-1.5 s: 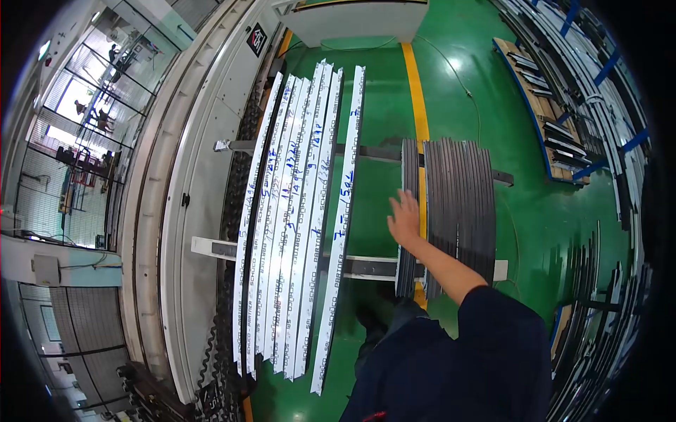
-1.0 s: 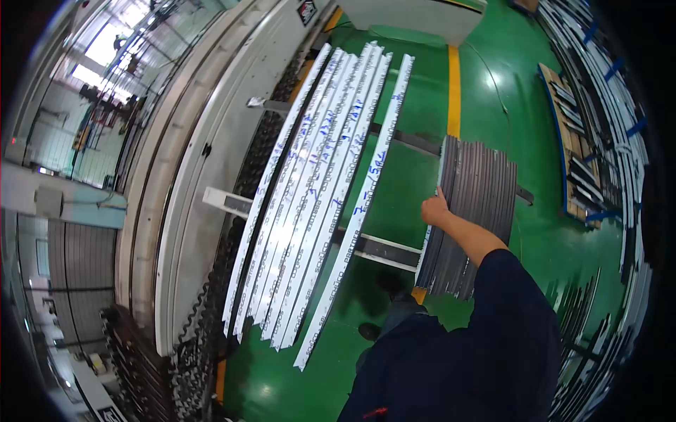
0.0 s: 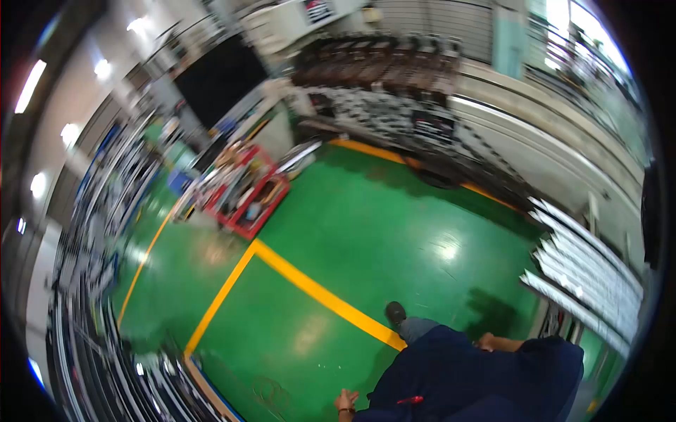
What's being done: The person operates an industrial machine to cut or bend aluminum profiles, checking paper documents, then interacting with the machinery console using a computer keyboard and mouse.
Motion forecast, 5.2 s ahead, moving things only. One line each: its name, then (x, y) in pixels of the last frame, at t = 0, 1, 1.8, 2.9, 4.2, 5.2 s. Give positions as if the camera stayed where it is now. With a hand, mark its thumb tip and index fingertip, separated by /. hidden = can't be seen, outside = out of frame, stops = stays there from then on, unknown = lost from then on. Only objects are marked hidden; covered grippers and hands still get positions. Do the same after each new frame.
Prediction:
left hand: (343, 384)/(347, 386) (214, 345)/(223, 347) (156, 290)/(162, 293) (146, 196)/(147, 198) (161, 101)/(161, 102) (161, 102)/(160, 103)
right hand: (471, 338)/(471, 345) (239, 278)/(245, 278) (168, 236)/(176, 240) (166, 163)/(167, 162) (168, 138)/(170, 132) (167, 138)/(169, 134)

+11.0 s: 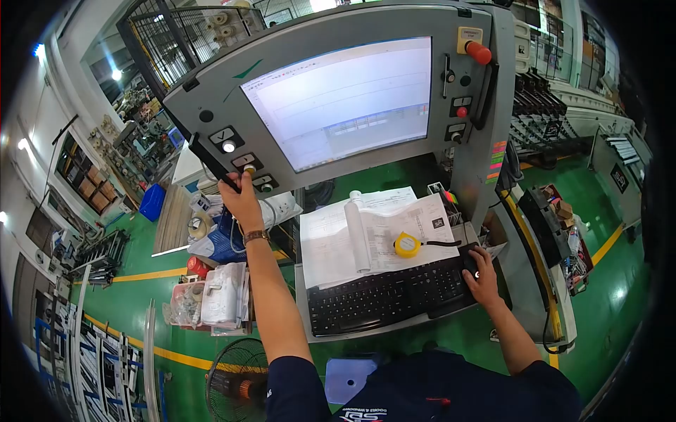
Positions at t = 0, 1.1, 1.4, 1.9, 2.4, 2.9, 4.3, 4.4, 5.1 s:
left hand: (244, 172)/(236, 176) (241, 173)/(234, 175) (232, 174)/(226, 177) (233, 170)/(229, 177) (230, 172)/(226, 177) (233, 171)/(229, 178) (240, 172)/(235, 177) stops

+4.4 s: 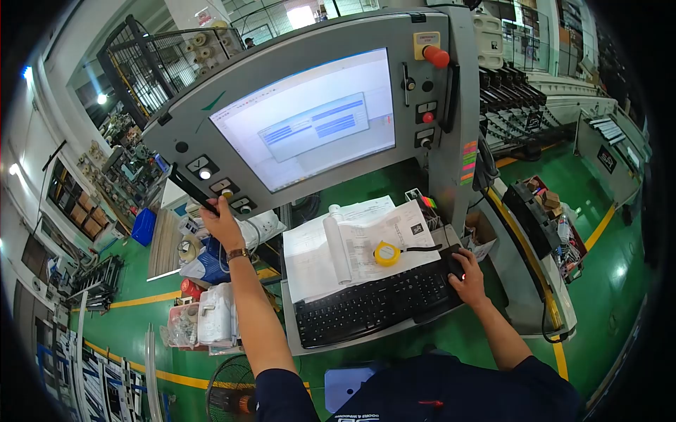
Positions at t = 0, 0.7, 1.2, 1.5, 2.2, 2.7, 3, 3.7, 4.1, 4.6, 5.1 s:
left hand: (220, 196)/(215, 202) (221, 196)/(215, 201) (220, 196)/(215, 200) (264, 228)/(242, 221) (441, 328)/(442, 299) (427, 317)/(422, 293) (387, 307)/(380, 294) (299, 316)/(293, 313) stops

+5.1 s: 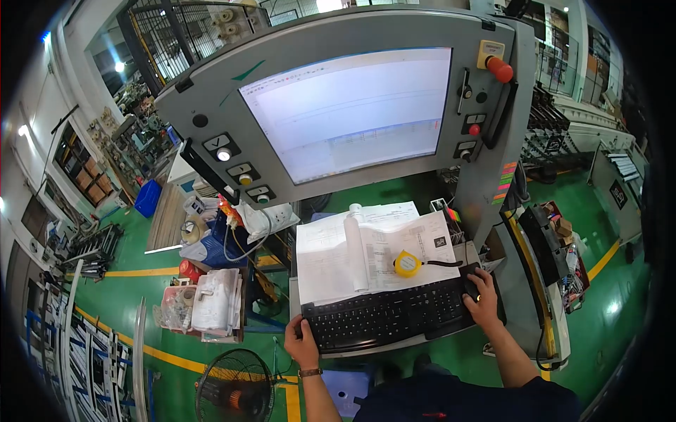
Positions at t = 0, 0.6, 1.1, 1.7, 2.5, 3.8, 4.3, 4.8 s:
left hand: (303, 322)/(300, 318) (289, 340)/(274, 339) (349, 377)/(328, 381) (336, 381)/(314, 380) (367, 357)/(360, 357) (331, 391)/(334, 365) (325, 334)/(309, 319) (326, 329)/(310, 315)
right hand: (467, 298)/(471, 276) (465, 298)/(471, 276) (466, 295)/(476, 270) (466, 296)/(476, 272) (466, 299)/(479, 272) (468, 296)/(478, 275) (468, 294)/(478, 278) (453, 315)/(453, 312)

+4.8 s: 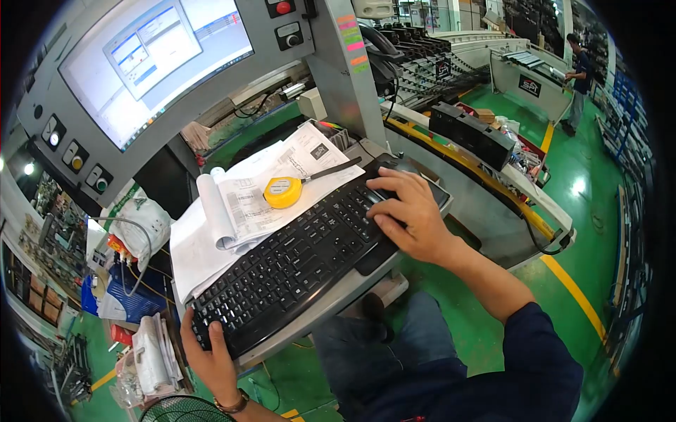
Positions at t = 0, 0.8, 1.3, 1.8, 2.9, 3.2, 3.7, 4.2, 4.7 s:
left hand: (212, 323)/(189, 311) (222, 325)/(192, 313) (224, 324)/(191, 314) (224, 324)/(192, 314) (225, 325)/(193, 315) (225, 325)/(194, 315) (279, 318)/(244, 299) (379, 281)/(356, 247) (409, 245)/(376, 209)
right hand: (381, 218)/(376, 212) (330, 240)/(324, 234) (393, 184)/(389, 156) stops

